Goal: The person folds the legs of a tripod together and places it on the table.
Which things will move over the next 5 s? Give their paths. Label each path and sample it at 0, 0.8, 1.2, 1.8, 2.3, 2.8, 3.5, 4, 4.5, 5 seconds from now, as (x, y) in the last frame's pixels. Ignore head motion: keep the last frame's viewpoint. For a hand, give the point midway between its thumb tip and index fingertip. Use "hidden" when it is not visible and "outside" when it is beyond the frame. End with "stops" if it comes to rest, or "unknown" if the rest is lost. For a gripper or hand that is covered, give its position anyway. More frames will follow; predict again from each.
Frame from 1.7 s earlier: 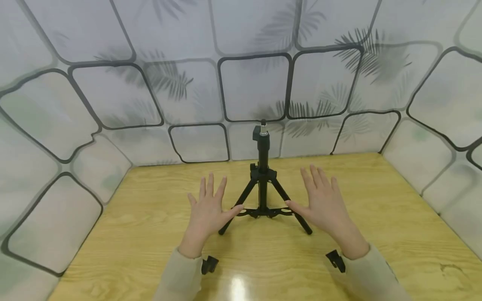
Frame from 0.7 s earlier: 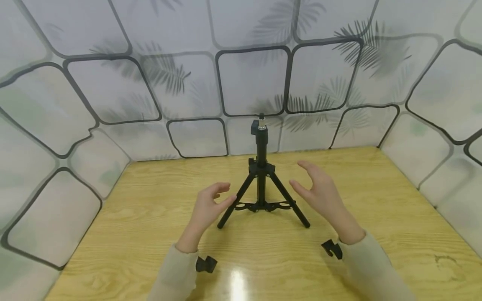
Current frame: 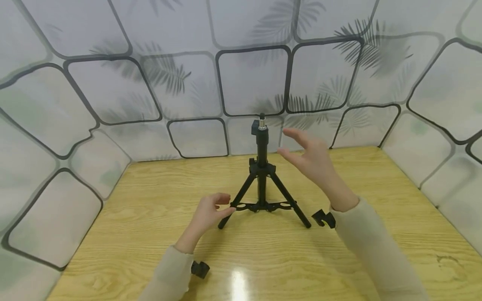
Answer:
left hand: (234, 202) (236, 207) (237, 206) (239, 205) (239, 202) (240, 199) (242, 197) (245, 196) (247, 194) (250, 192)
right hand: (280, 141) (260, 125) stops

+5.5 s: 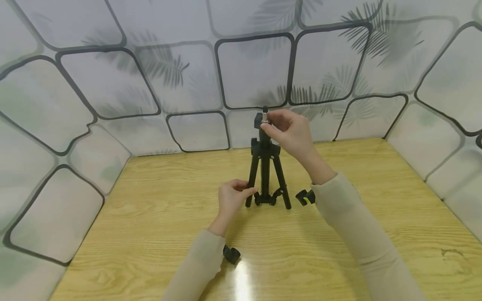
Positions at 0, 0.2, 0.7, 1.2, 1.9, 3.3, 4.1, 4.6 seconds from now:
right hand: (264, 122) (264, 122) (265, 122) (264, 122) (272, 128) (279, 178) (277, 179) (275, 177)

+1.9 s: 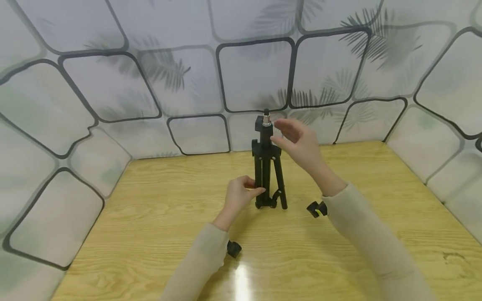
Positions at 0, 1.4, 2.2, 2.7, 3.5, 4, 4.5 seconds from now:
right hand: (273, 130) (279, 180) (278, 181) (275, 180) (273, 178) (274, 179) (280, 169)

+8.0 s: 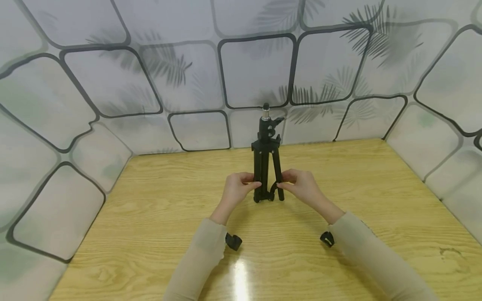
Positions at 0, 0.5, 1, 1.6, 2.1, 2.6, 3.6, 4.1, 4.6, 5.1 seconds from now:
black folding tripod: (264, 156) (264, 156) (265, 156) (265, 156) (265, 156) (265, 157) (266, 157) (253, 162) (252, 173) (256, 184)
left hand: (259, 179) (260, 179) (260, 179) (260, 179) (260, 179) (254, 155) (268, 112) (217, 134) (205, 169) (211, 189)
right hand: (277, 181) (275, 180) (272, 179) (268, 184) (269, 195) (269, 195) (270, 196) (288, 183) (297, 174) (298, 178)

